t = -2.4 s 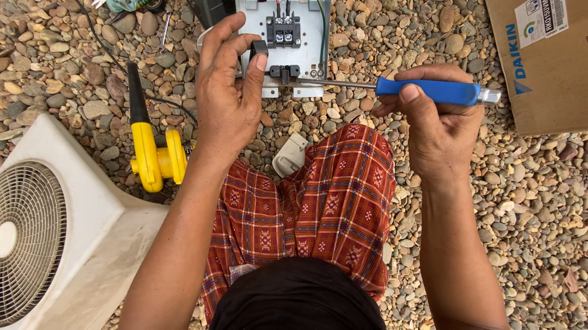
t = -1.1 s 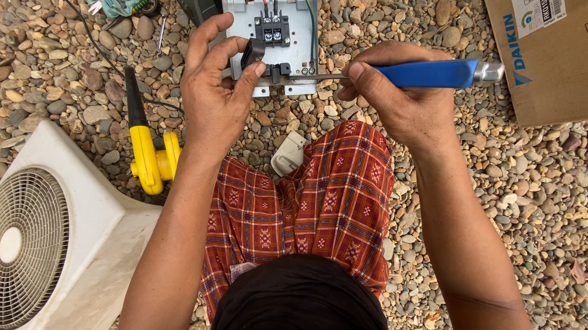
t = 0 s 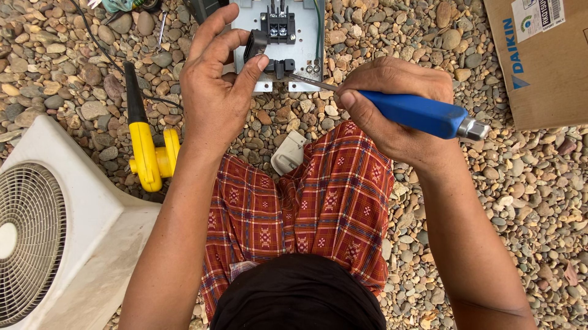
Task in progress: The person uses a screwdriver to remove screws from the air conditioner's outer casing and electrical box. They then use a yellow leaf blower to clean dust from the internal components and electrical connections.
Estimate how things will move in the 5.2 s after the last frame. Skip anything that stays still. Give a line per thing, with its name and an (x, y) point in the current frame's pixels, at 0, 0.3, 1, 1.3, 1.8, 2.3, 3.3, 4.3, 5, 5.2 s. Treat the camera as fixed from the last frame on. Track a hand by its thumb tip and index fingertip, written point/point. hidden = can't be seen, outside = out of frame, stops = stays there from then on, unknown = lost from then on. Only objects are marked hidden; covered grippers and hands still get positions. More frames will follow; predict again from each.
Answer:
blue-handled screwdriver: (390, 105) (407, 70) (404, 40) (405, 40) (406, 40) (429, 36) (332, 109) (303, 68) (283, 65) (280, 67)
left hand: (263, 59)/(253, 39) (263, 64)/(252, 45) (265, 67)/(255, 45) (265, 65)/(254, 44) (265, 67)/(254, 45) (267, 67)/(256, 44) (264, 69)/(253, 46) (264, 71)/(252, 49) stops
right hand: (340, 91)/(349, 99) (362, 63)/(364, 70) (373, 39)/(369, 45) (377, 40)/(373, 43) (382, 36)/(378, 40) (386, 35)/(382, 46) (288, 87)/(300, 93) (260, 67)/(281, 75) (248, 73)/(274, 74) (246, 76)/(272, 74)

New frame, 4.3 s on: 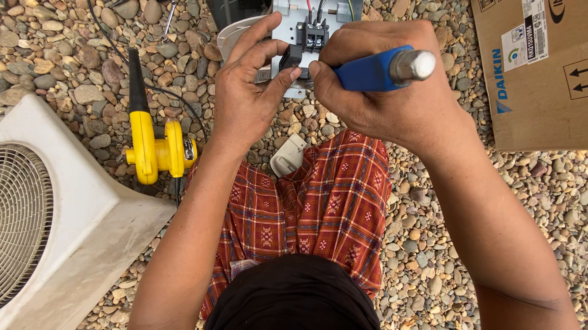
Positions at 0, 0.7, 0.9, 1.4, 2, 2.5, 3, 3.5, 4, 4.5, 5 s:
blue-handled screwdriver: (360, 73) (338, 69) (334, 70) (332, 67) (323, 69) (340, 52) (346, 73) (355, 69) (456, 38) (439, 91) (429, 117)
right hand: (318, 68)/(337, 77) (302, 72)/(327, 76) (300, 75)/(326, 75) (299, 75)/(327, 76) (294, 80)/(318, 77) (297, 66)/(321, 68) (308, 74)/(329, 81) (313, 70)/(335, 77) (406, 23)/(403, 52) (417, 72)/(404, 86) (416, 97)/(402, 103)

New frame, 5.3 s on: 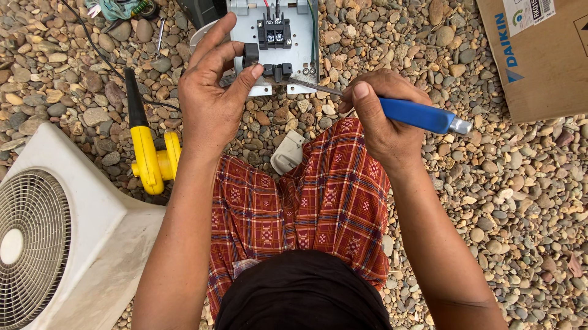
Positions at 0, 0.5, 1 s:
blue-handled screwdriver: (386, 107) (398, 96) (398, 52)
right hand: (361, 84)/(353, 96) (366, 67)/(357, 86) (362, 41)/(356, 59)

